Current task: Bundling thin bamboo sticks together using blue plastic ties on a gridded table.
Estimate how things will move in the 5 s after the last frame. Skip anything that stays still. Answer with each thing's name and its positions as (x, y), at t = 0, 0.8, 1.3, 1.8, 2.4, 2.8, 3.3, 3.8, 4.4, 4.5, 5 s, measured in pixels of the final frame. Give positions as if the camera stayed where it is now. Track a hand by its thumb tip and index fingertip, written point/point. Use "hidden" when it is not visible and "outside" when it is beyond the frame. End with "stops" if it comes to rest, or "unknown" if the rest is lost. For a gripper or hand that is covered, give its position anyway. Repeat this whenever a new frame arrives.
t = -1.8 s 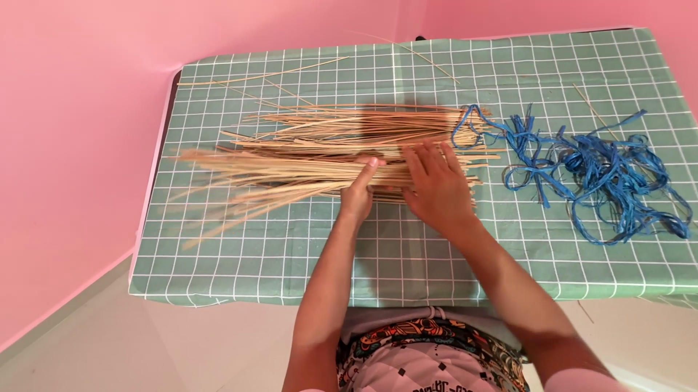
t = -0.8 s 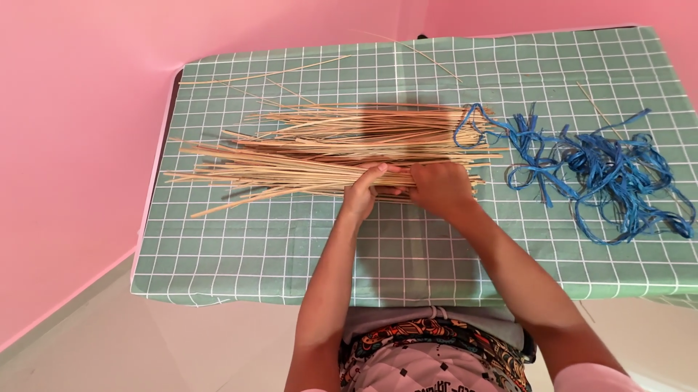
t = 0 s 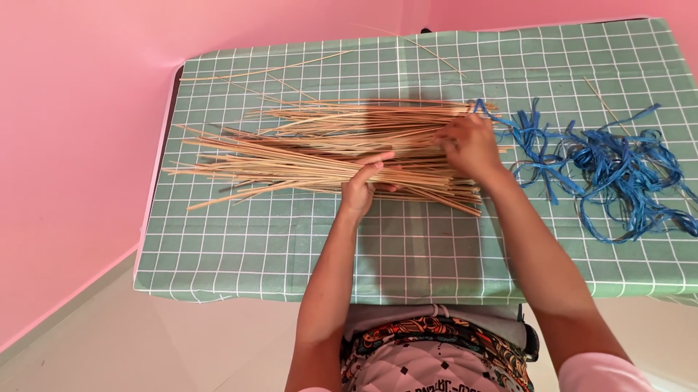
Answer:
blue plastic tie: (485, 110) (485, 110) (485, 110) (485, 110) (485, 110) (485, 110) (501, 109) stops
left hand: (381, 166)/(393, 154) (375, 161)/(380, 138) (375, 155)/(380, 158) (370, 158)/(379, 159) (368, 160)/(377, 162) (367, 159)/(374, 161) (366, 158)/(370, 158) (359, 157)/(362, 157) (361, 161)/(371, 160) (364, 162)/(374, 162) (368, 162)/(378, 162)
right hand: (436, 144)/(434, 140) (445, 143)/(440, 148) (417, 163)/(416, 161) (451, 186)/(463, 143) (471, 160)/(466, 136) (477, 139)/(486, 108) (513, 112)/(514, 107) (468, 165)/(468, 162) (454, 144)/(451, 149) (470, 138)/(467, 139) (518, 131)/(512, 126)

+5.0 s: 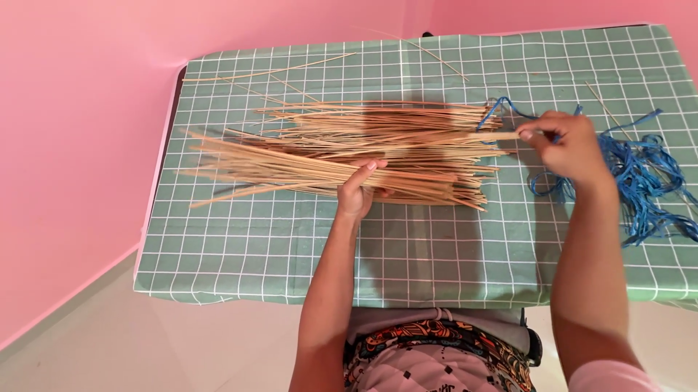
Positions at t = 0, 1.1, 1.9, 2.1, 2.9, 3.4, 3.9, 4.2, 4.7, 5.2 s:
left hand: (373, 164)/(383, 164) (379, 160)/(386, 156) (370, 159)/(375, 147) (366, 159)/(372, 147) (369, 159)/(373, 150) (365, 158)/(371, 153) (360, 159)/(371, 154) (365, 164)/(373, 150) (377, 160)/(383, 152) (365, 158)/(369, 156)
right hand: (523, 134)/(517, 129) (435, 161)/(428, 160) (457, 191)/(470, 150) (462, 189)/(462, 149) (468, 184)/(458, 151) (460, 172)/(456, 160) (468, 160)/(468, 162) (519, 144)/(513, 148) (449, 168)/(431, 166) (471, 162)/(459, 142)

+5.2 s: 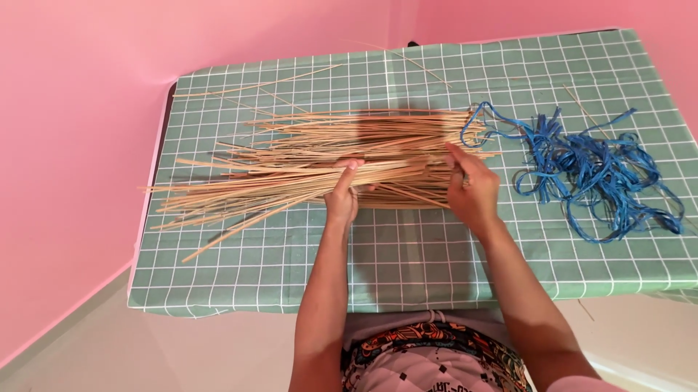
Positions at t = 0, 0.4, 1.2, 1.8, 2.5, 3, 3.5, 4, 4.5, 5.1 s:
right hand: (456, 164)/(444, 146) (438, 156)/(433, 145) (464, 146)/(447, 142) (454, 158)/(455, 135) (457, 182)/(476, 142) (437, 199)/(445, 148) (442, 199)/(440, 152) (442, 164)/(439, 156) (462, 136)/(455, 137) (428, 162)/(413, 163)

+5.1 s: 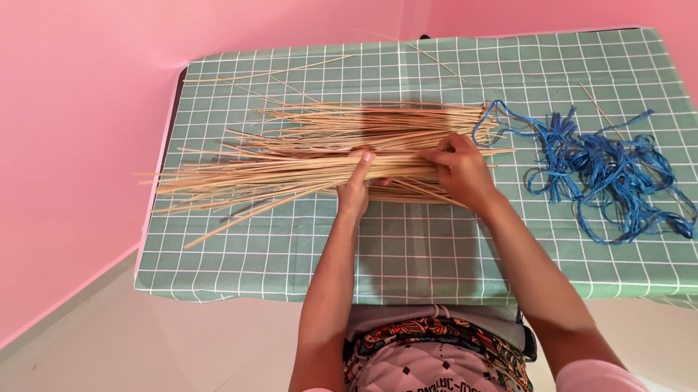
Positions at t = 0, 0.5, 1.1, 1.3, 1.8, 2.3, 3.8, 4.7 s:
bundle of thin bamboo sticks: (318, 171) (321, 171) (316, 166) (312, 166) (322, 161) (322, 165) (321, 169) (360, 170)
blue plastic tie: (499, 115) (499, 115) (499, 115) (499, 115) (499, 115) (499, 115) (468, 143) (440, 151)
left hand: (367, 154)/(372, 153) (364, 153)/(367, 154) (376, 148)/(378, 148) (387, 153)/(392, 158) (420, 168)/(421, 158) (406, 165)/(412, 174) (425, 179)/(428, 193) (428, 153)/(439, 146)
right hand: (438, 156)/(423, 156) (457, 183)/(457, 149) (426, 190)/(425, 142) (423, 179)/(426, 154) (428, 189)/(438, 173) (490, 151)/(485, 140) (507, 73)/(511, 61) (445, 156)/(446, 148)

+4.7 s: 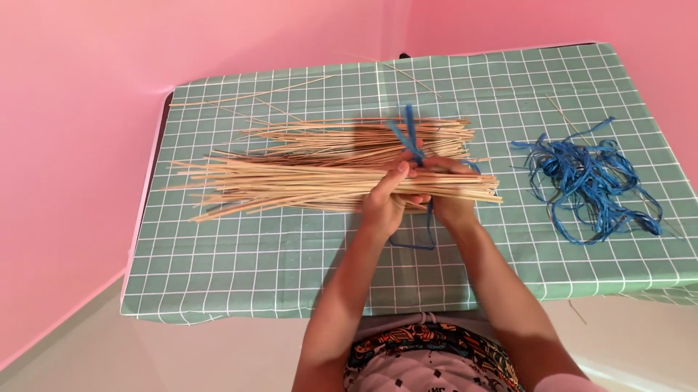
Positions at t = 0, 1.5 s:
bundle of thin bamboo sticks: (344, 184) (285, 179)
blue plastic tie: (420, 163) (394, 166)
left hand: (406, 166)/(417, 159) (343, 147)/(356, 155)
right hand: (424, 168)/(424, 161) (408, 194)/(404, 194)

